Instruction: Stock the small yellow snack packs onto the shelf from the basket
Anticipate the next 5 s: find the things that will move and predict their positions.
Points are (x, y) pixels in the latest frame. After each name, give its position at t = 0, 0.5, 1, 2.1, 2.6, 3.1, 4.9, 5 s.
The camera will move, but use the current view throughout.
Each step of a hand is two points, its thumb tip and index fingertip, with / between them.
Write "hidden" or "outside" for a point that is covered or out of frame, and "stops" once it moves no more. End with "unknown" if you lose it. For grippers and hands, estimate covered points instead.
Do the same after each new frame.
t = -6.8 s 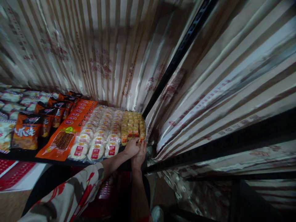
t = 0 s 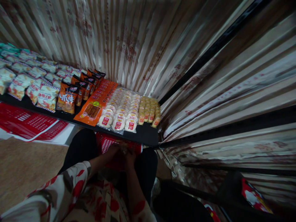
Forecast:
small yellow snack pack: (124, 147) (123, 147) (122, 148) (121, 146) (122, 148) (123, 148) (131, 150) (133, 148)
left hand: (121, 147)/(122, 148) (120, 148)/(120, 149) (120, 151)/(119, 152) (120, 152)/(118, 150) (119, 152)/(117, 148) (119, 151)/(121, 145) (131, 155)/(130, 156) unknown

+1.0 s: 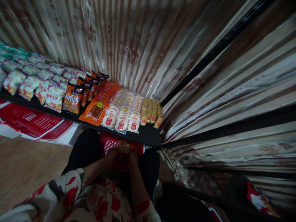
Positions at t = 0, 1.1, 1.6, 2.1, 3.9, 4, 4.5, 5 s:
small yellow snack pack: (124, 148) (124, 146) (125, 148) (126, 148) (134, 150) (135, 147) (144, 140) (151, 133)
left hand: (123, 151)/(122, 152) (123, 151)/(121, 149) (122, 151)/(120, 148) (122, 150)/(124, 145) (134, 155)/(133, 155) unknown

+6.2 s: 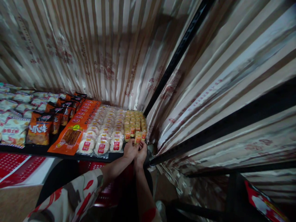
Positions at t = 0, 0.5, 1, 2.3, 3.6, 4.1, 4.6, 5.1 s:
left hand: (136, 145)/(137, 142) (137, 143)/(137, 139) (139, 143)/(137, 138) (139, 145)/(140, 138) (140, 144)/(142, 139) (145, 146)/(147, 139) (147, 146)/(149, 140) (140, 146)/(143, 143)

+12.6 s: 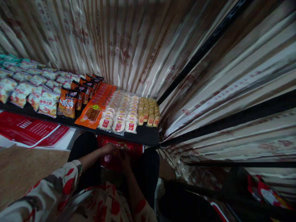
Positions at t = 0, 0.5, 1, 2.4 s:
small yellow snack pack: hidden (118, 154) (119, 155) (132, 149)
left hand: (117, 149)/(116, 151) (117, 148)/(116, 150) (122, 148)/(119, 151) (127, 150)/(129, 149)
right hand: (118, 154)/(119, 148) (116, 155)/(117, 148) (118, 156)/(117, 154) (128, 154)/(131, 151)

